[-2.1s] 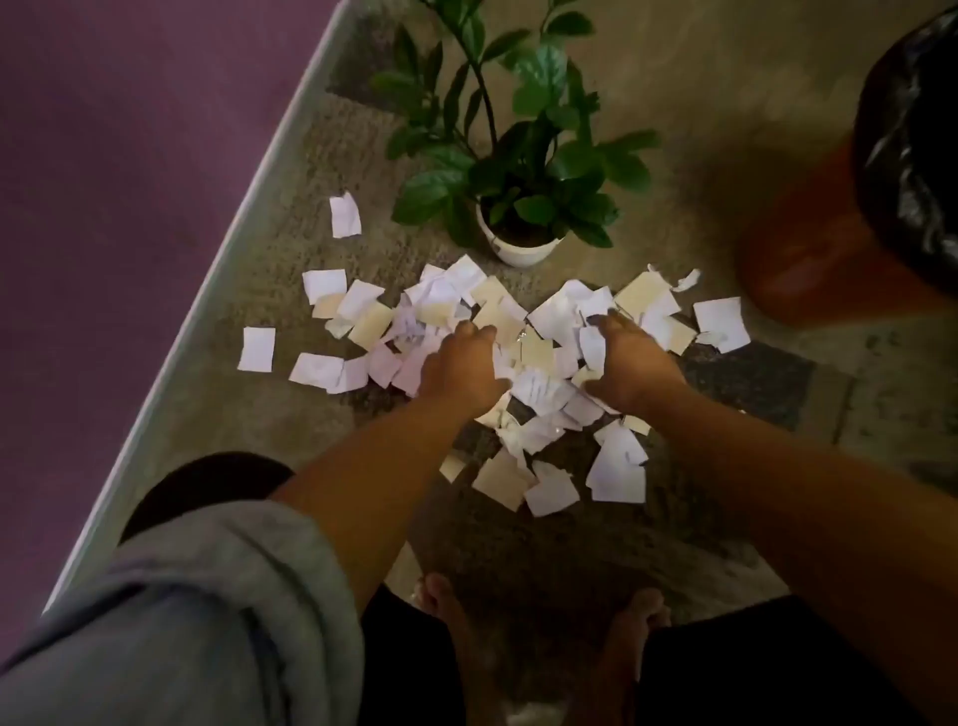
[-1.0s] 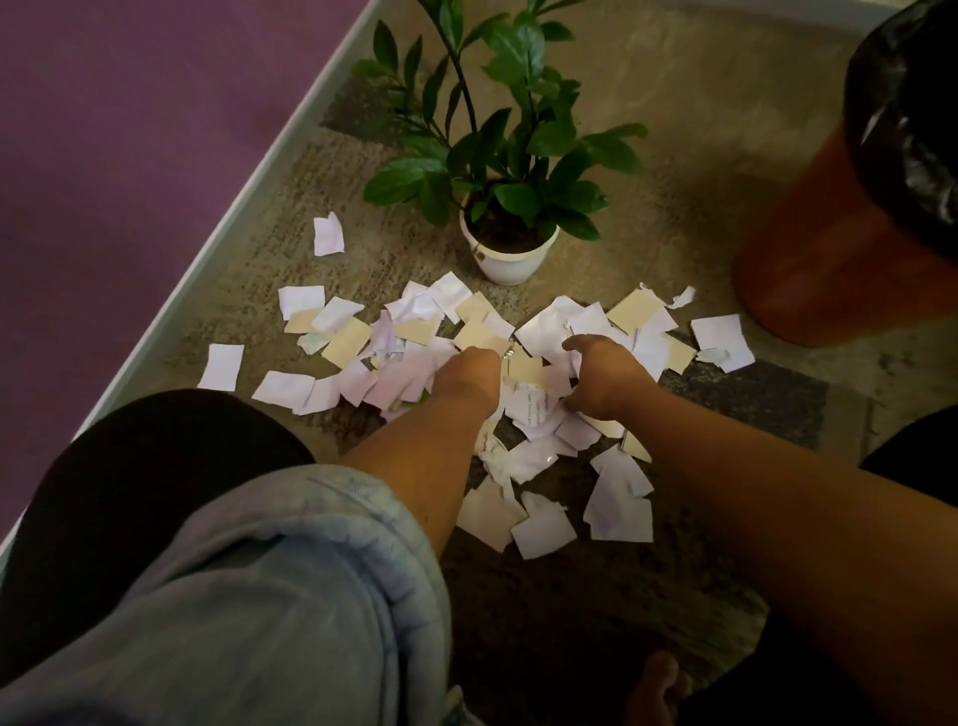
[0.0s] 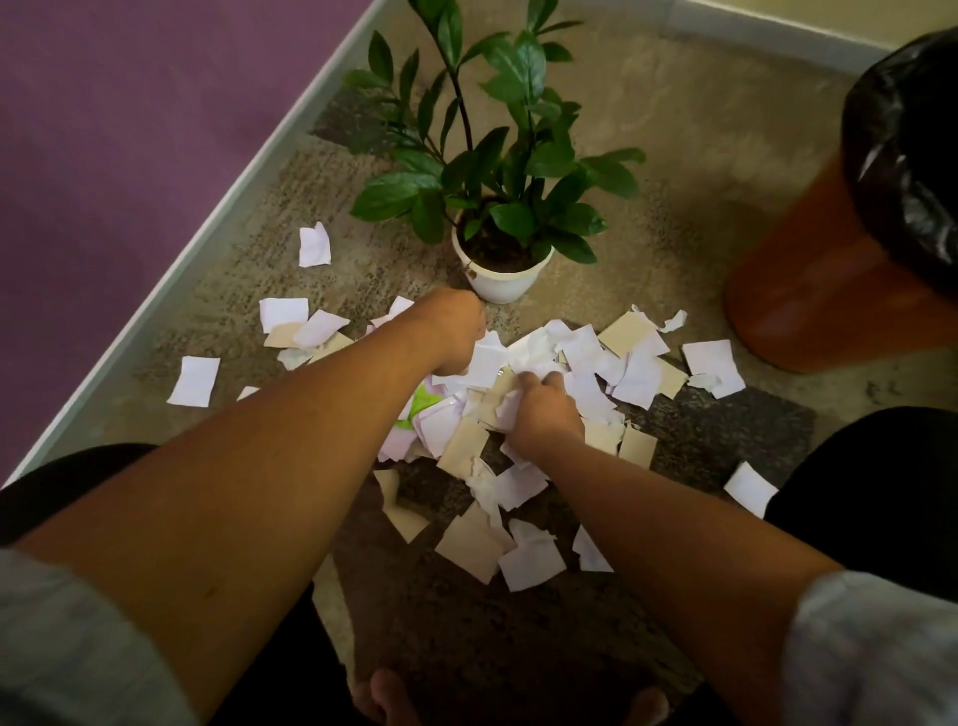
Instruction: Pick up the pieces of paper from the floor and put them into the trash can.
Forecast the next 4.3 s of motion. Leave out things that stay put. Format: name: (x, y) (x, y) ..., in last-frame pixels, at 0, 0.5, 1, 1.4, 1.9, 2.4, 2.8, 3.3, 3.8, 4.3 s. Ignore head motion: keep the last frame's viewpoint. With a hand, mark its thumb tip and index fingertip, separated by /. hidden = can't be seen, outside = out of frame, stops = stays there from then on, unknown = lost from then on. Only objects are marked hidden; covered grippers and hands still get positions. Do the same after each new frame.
bunch of white paper scraps: (481, 364) (482, 356) (519, 343) (712, 229) outside outside hidden hidden hidden hidden
bunch of white and beige paper scraps: (510, 407) (519, 385) (557, 366) (779, 253) outside outside hidden hidden hidden hidden
left hand: (464, 348)/(472, 331) (463, 350)/(468, 333) (501, 349)/(494, 332) (707, 235)/(716, 214) outside outside outside (585, 344)/(598, 326) (494, 368)/(502, 345) (420, 357)/(399, 326)
right hand: (507, 437)/(523, 383) (503, 396)/(530, 380) (555, 389)/(574, 367) (764, 253)/(781, 254) outside outside (950, 188)/(947, 195) (616, 365)/(620, 326) (574, 370)/(583, 339) (582, 318)/(594, 309)

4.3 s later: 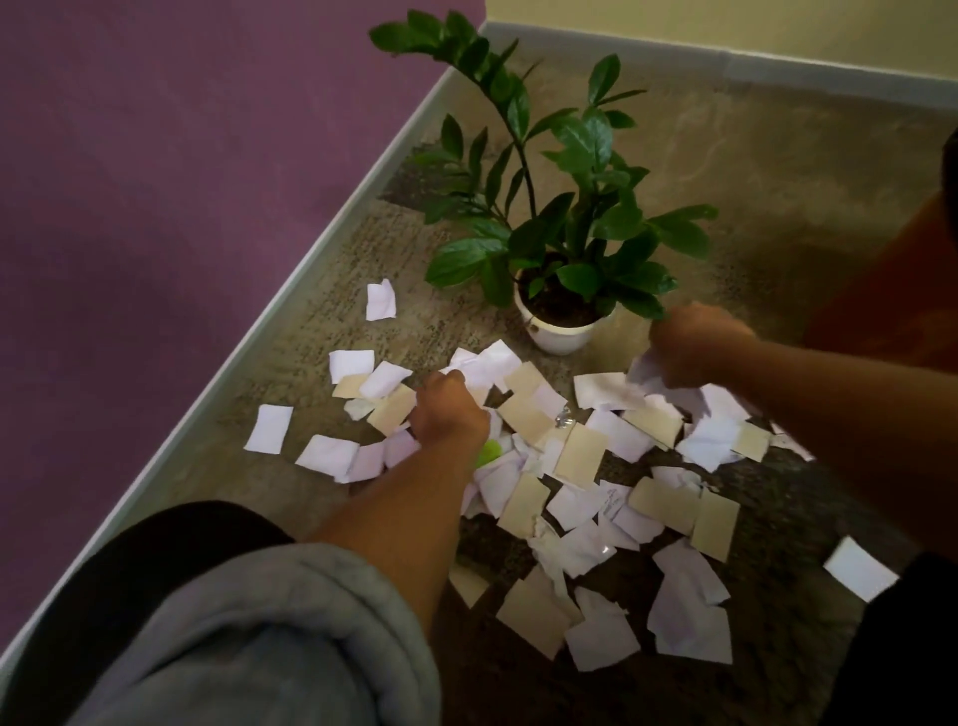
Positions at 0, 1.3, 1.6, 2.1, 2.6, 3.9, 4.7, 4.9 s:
bunch of white paper scraps: hidden (519, 419) (614, 395) outside outside hidden hidden hidden
bunch of pale lilac paper scraps: (663, 383) (586, 387) (693, 334) outside outside hidden hidden hidden
left hand: (480, 411)/(460, 379) (500, 402)/(519, 374) (602, 376)/(614, 345) outside outside (667, 399)/(632, 354) (548, 392)/(546, 360) (441, 402)/(453, 387)
right hand: (649, 374)/(663, 365) (590, 390)/(586, 356) (702, 330)/(703, 318) outside outside (717, 389)/(718, 388) (633, 486)/(645, 471) (645, 476)/(647, 459)

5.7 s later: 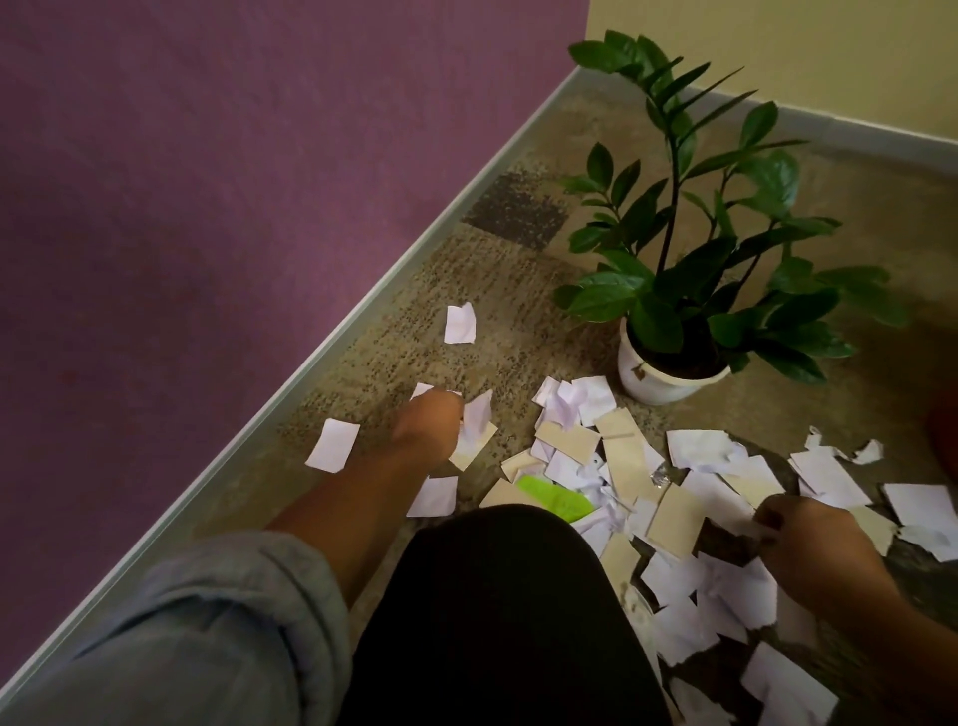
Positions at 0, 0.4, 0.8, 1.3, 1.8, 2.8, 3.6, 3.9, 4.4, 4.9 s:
bunch of white and beige paper scraps: (442, 404) (468, 415) (536, 397) hidden hidden hidden hidden hidden hidden hidden
bunch of beige paper scraps: (778, 576) (767, 525) (827, 507) outside outside hidden hidden hidden hidden hidden
bunch of pale lilac paper scraps: hidden hidden hidden hidden hidden hidden (797, 485) (805, 494) (834, 478) (836, 475)
bunch of cream and white paper scraps: hidden hidden hidden hidden hidden hidden (521, 443) (505, 446) (483, 451) (495, 439)
left hand: (447, 425)/(450, 413) (447, 410)/(468, 402) (513, 380)/(533, 377) outside outside outside (765, 453)/(713, 436) (689, 441)/(682, 424) (517, 435)/(485, 395) (505, 434)/(496, 409)
right hand: (771, 548)/(749, 529) (764, 505)/(746, 495) (801, 470)/(779, 462) outside outside outside (809, 518)/(808, 477) (826, 482)/(823, 459) (856, 491)/(848, 455) (861, 487)/(840, 462)

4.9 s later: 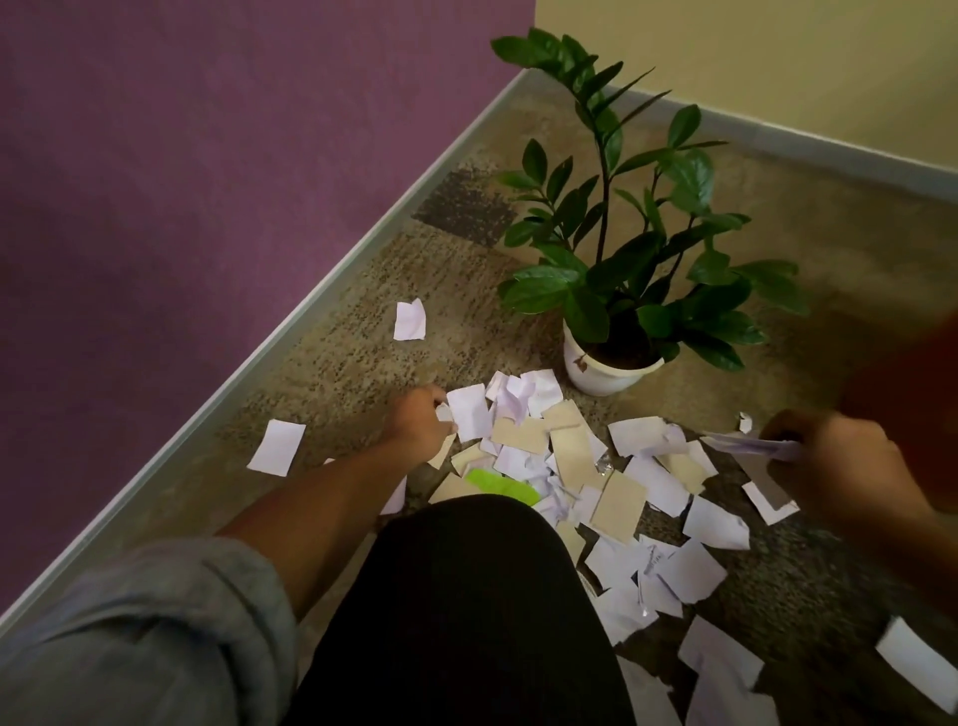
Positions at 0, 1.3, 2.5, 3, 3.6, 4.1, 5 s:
bunch of pale lilac paper scraps: (757, 455) outside hidden hidden hidden hidden hidden
bunch of cream and white paper scraps: (443, 434) outside hidden hidden hidden hidden hidden
bunch of white paper squares: (394, 497) (394, 497) (394, 497) (394, 497) (394, 497) (335, 477) (373, 462)
left hand: (455, 429)/(445, 404) outside outside (691, 470)/(674, 478) (363, 426)/(374, 410) (384, 486)/(320, 419) (361, 462)/(365, 425)
right hand: (778, 465)/(761, 443) outside outside (733, 531)/(720, 484) (576, 541)/(580, 473) (602, 542)/(587, 486) (553, 521)/(568, 458)

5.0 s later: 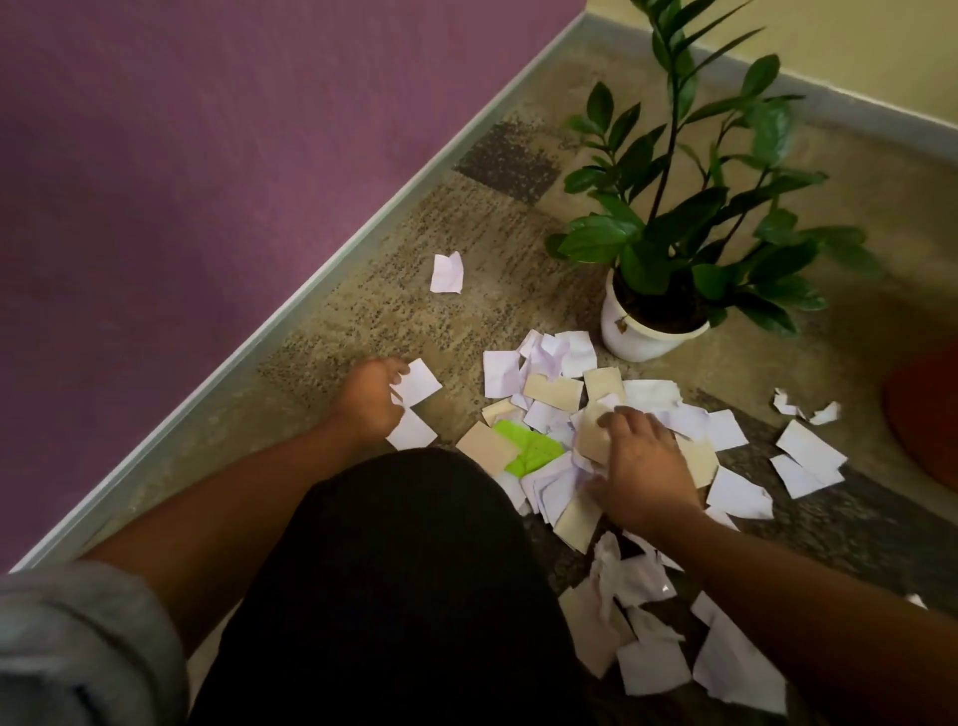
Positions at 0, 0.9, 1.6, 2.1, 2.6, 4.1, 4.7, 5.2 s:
bunch of white paper squares: (412, 404) (466, 315) (803, 230) outside outside hidden hidden hidden
bunch of green and white paper scraps: (530, 449) (544, 418) (784, 344) outside outside hidden hidden hidden
bunch of pale lilac paper squares: hidden hidden hidden hidden hidden (948, 639) (906, 485) (788, 444)
left hand: (397, 405)/(402, 370) (454, 324)/(463, 282) (710, 260)/(767, 194) outside outside outside (757, 423)/(739, 374) (646, 428)/(628, 391)
right hand: (582, 474)/(600, 416) (577, 428)/(554, 399) (872, 359)/(895, 358) outside outside outside (903, 486)/(899, 481) (790, 472)/(778, 410)

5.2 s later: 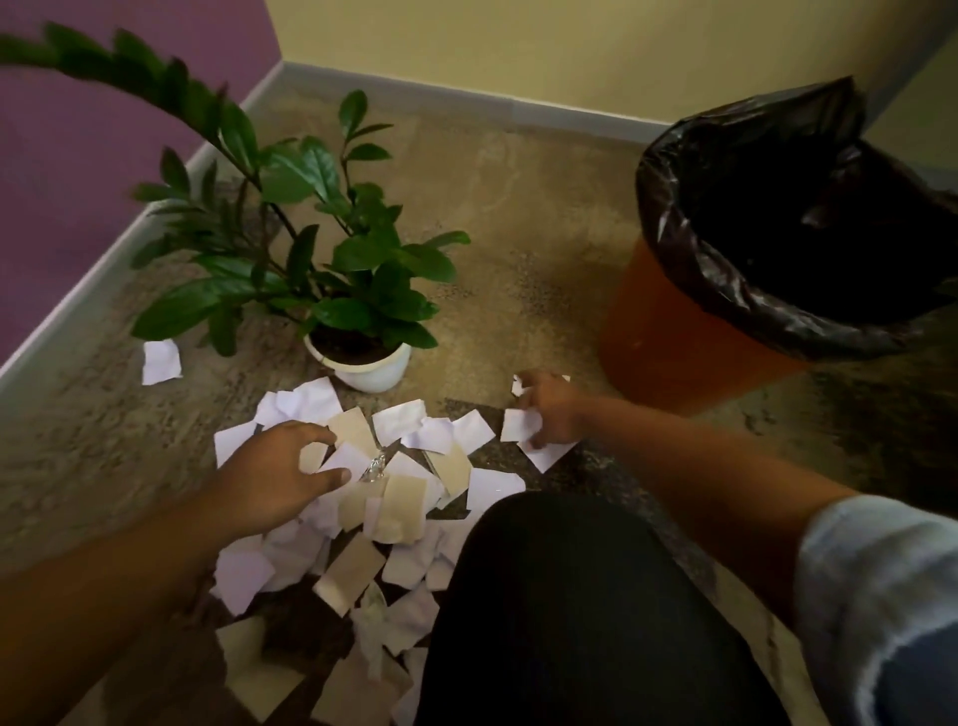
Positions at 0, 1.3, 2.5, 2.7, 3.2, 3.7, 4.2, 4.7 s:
bunch of pale lilac paper squares: (525, 425) (426, 401) (891, 73) outside hidden hidden hidden hidden
bunch of white and beige paper scraps: hidden (306, 450) (674, 232) (810, 104) (763, 283) hidden hidden hidden
bunch of white paper scraps: hidden hidden hidden hidden hidden hidden (303, 425) (273, 430)
left hand: (351, 469)/(340, 434) (317, 486)/(318, 468) (675, 197)/(696, 163) (828, 104)/(845, 49) outside/(775, 116) (606, 287)/(598, 296) (294, 445)/(289, 448) (246, 461)/(232, 431)
right hand: (529, 451)/(515, 395) (432, 404)/(419, 405) (841, 95)/(862, 90) (950, 109)/outside (937, 130)/(841, 194) (596, 403)/(586, 408) (365, 530)/(412, 440) (404, 471)/(414, 463)

